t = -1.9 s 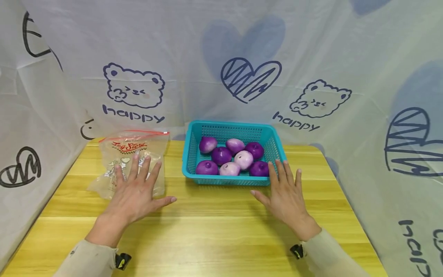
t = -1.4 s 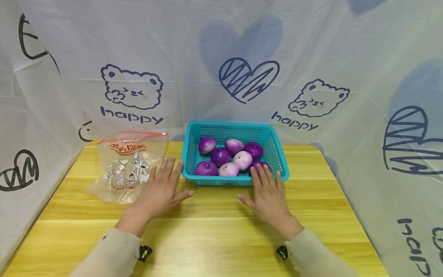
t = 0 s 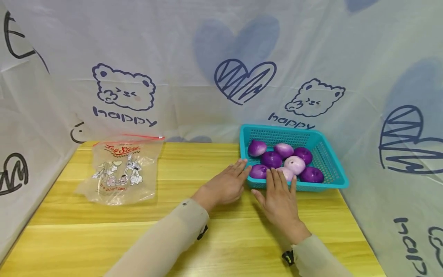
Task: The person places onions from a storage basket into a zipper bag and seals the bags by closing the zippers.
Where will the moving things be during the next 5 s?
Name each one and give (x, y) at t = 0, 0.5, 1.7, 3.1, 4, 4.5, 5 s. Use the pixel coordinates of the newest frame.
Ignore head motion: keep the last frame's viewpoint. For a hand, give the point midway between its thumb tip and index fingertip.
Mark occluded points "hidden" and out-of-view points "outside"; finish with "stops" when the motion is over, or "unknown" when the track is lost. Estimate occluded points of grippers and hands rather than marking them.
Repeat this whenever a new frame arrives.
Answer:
clear bag with red zipper: (123, 169) (123, 169) (181, 195) (167, 186) (178, 184) (179, 189) (178, 196)
left hand: (244, 174) (174, 159) (162, 209) (199, 179) (187, 174) (193, 172) (196, 170)
right hand: (258, 177) (256, 175) (240, 176) (238, 178) (222, 177) (217, 177) (219, 182)

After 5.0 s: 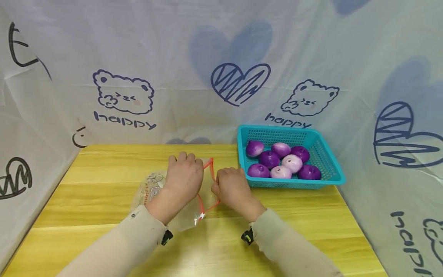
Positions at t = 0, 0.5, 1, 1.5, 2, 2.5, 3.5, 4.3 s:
clear bag with red zipper: (177, 195) (180, 210) (184, 201) (183, 200) (175, 196) (173, 197) (172, 194) (174, 192)
purple onion: (258, 172) (258, 172) (258, 172) (258, 172) (258, 172) (256, 170) (251, 154) (207, 176)
left hand: (194, 171) (188, 186) (192, 178) (191, 176) (191, 175) (193, 176) (190, 171) (193, 167)
right hand: (218, 182) (220, 186) (226, 182) (227, 180) (260, 159) (254, 166) (250, 155) (209, 174)

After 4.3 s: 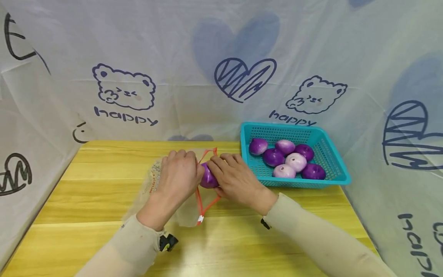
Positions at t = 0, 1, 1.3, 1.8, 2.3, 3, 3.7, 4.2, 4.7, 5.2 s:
clear bag with red zipper: (176, 191) (189, 196) (192, 196) (191, 195) (190, 194) (190, 195) (189, 197) stops
right hand: (211, 173) (227, 173) (230, 172) (229, 169) (254, 138) (256, 138) (253, 143) stops

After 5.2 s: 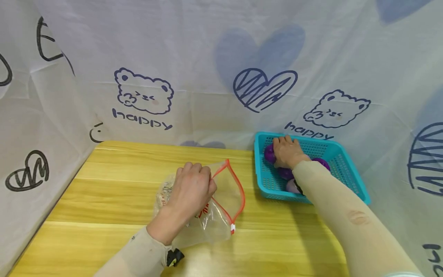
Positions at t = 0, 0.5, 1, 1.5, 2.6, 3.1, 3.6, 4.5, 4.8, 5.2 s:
purple and white onion: (272, 153) (271, 137) (270, 132) (264, 140) (224, 182) (220, 189) (204, 213) stops
right hand: (270, 153) (269, 139) (268, 134) (262, 141) (223, 177) (220, 175) (223, 175) (253, 163) (273, 157) (291, 155)

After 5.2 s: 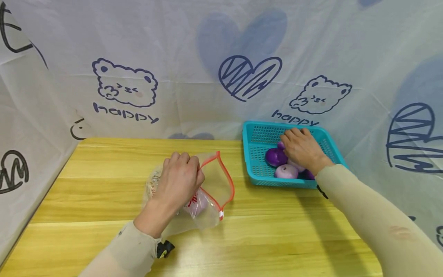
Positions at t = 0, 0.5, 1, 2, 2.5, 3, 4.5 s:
dark purple onion: (276, 157) (276, 157) (276, 157) (273, 153) (270, 142) (268, 134) (210, 172)
right hand: (279, 143) (277, 144) (269, 150) (270, 153) (268, 143) (267, 136) (213, 168)

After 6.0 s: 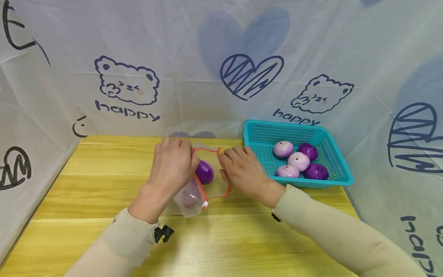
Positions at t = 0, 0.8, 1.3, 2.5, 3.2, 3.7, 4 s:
pale lilac onion: (287, 172) (287, 172) (287, 172) (283, 167) (279, 163) (277, 158) (275, 154)
left hand: (189, 155) (192, 160) (191, 162) stops
right hand: (222, 162) (274, 157) (286, 158) (283, 158) (277, 160) (273, 158) (273, 155)

